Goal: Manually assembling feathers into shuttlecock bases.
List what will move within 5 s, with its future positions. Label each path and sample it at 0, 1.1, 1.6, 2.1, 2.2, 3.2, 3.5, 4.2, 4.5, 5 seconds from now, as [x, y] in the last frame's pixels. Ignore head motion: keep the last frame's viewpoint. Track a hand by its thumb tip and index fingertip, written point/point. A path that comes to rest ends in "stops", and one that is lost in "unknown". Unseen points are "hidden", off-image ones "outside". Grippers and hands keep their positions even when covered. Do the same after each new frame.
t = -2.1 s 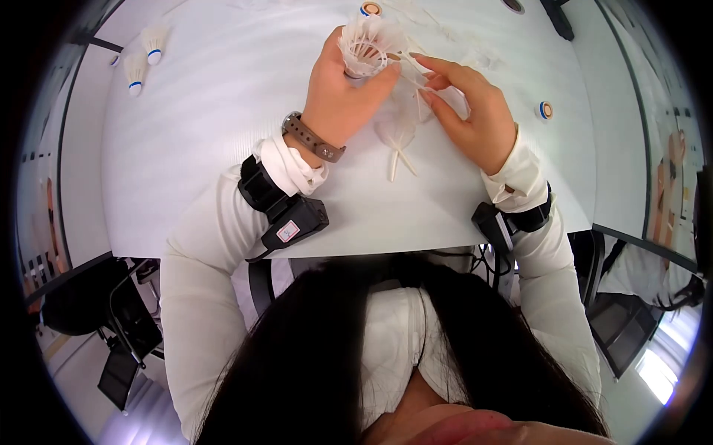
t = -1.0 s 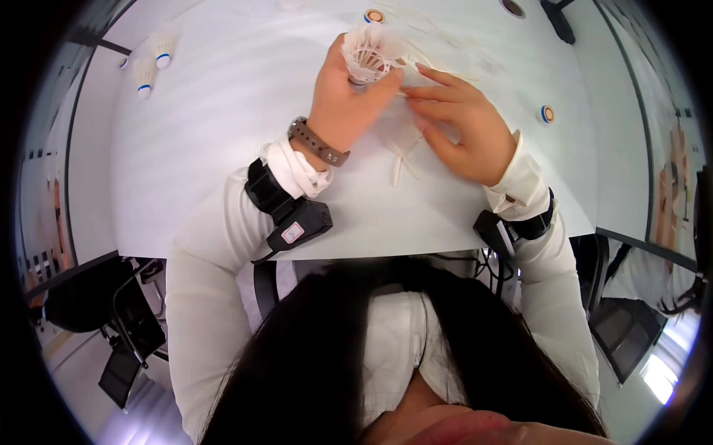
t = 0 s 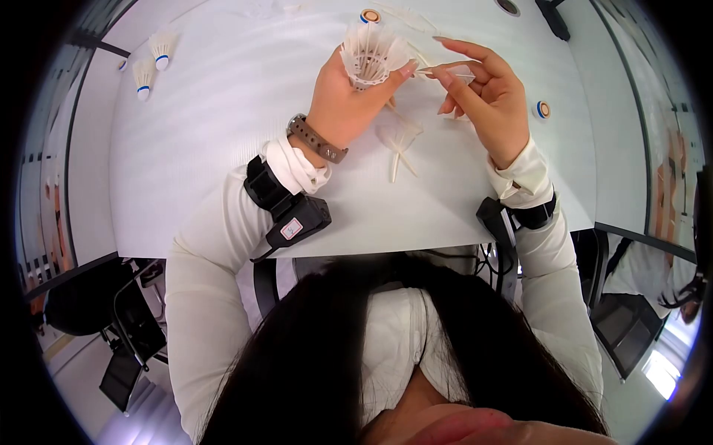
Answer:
partly assembled shuttlecock: [371, 57] [379, 62] [387, 69] [395, 85] [396, 87] [399, 94] [398, 94] [404, 97] [401, 98] [397, 93]
white feather: [451, 73] [443, 86] [435, 83] [433, 87] [433, 89] [429, 89] [420, 89] [418, 92] [414, 92] [414, 87]
left hand: [412, 72]/[396, 57] [414, 86]/[399, 55] [414, 89]/[399, 55] [416, 95]/[401, 63] [418, 98]/[402, 66] [427, 110]/[411, 75] [414, 105]/[407, 70] [412, 107]/[418, 74] stops
right hand: [445, 77]/[443, 47] [454, 86]/[456, 87] [440, 90]/[449, 87] [437, 93]/[453, 101] [436, 94]/[453, 103] [428, 94]/[439, 102] [418, 96]/[430, 102] [418, 97]/[429, 107] [415, 100]/[425, 110] [416, 95]/[422, 100]

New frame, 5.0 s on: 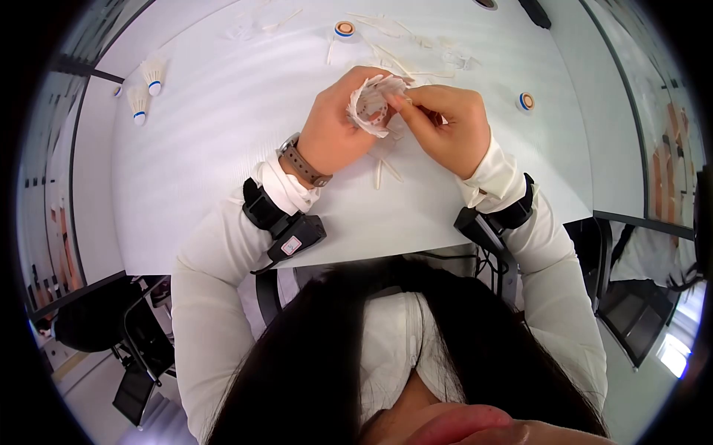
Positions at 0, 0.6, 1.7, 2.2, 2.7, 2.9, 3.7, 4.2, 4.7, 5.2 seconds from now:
partly assembled shuttlecock: [377, 103] [377, 101] [324, 64] [315, 61] [305, 63] [312, 62] [348, 79] [361, 87] stops
white feather: hidden hidden [374, 121] [376, 121] [372, 111] [402, 110] [414, 89] [427, 80] [427, 72] [433, 80]
left hand: [393, 111]/[394, 82] [393, 107]/[396, 77] [365, 65]/[363, 57] [356, 61]/[352, 51] [349, 56]/[346, 51] [355, 60]/[345, 54] [391, 90]/[379, 87] [393, 103]/[391, 84] [388, 102]/[389, 84] [396, 98]/[384, 72]
right hand: [394, 104]/[402, 108] [392, 102]/[397, 107] [387, 159]/[372, 120] [386, 169]/[371, 123] [382, 139]/[384, 123] [394, 116]/[416, 118] [417, 75]/[412, 91] [425, 69]/[415, 46] [430, 59]/[420, 56] [437, 73]/[439, 74]

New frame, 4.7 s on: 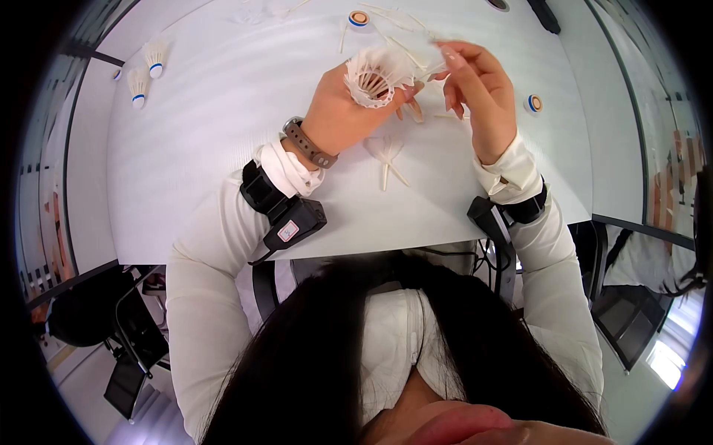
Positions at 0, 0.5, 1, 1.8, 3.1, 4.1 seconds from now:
partly assembled shuttlecock: [377, 77] [374, 74] [390, 83] [385, 75] [398, 97] [344, 53]
white feather: [446, 67] [454, 75] [431, 84] [418, 83] [415, 91] hidden
left hand: [403, 94]/[404, 76] [411, 91]/[400, 63] [416, 114]/[413, 75] [405, 97]/[394, 60] [408, 115]/[411, 84] [378, 62]/[376, 52]
right hand: [450, 54]/[437, 51] [457, 68]/[458, 70] [435, 90]/[427, 77] [426, 88]/[427, 78] [411, 95]/[417, 94] [396, 135]/[403, 102]

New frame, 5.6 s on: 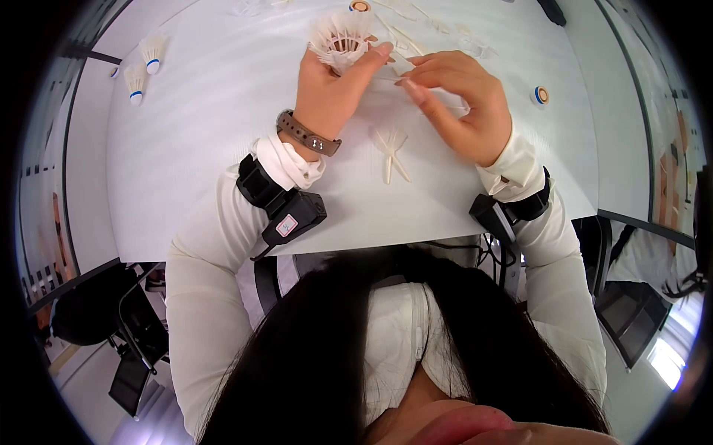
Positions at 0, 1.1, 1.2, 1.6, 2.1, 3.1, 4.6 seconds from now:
partly assembled shuttlecock: [341, 42] [392, 66] [391, 65] [387, 62] [391, 65] [391, 64] [396, 69]
white feather: [404, 76] [448, 75] [445, 68] [440, 65] [454, 73] [430, 80] [435, 74]
left hand: [385, 50]/[375, 39] [421, 101]/[414, 66] [417, 99]/[414, 66] [417, 89]/[409, 58] [419, 94]/[408, 62] [416, 93]/[408, 55] [411, 95]/[408, 55]
right hand: [412, 92]/[412, 85] [455, 47]/[443, 62] [458, 44]/[445, 45] [445, 52]/[443, 68] [460, 64]/[470, 76] [435, 85]/[433, 76] [445, 73]/[442, 68]

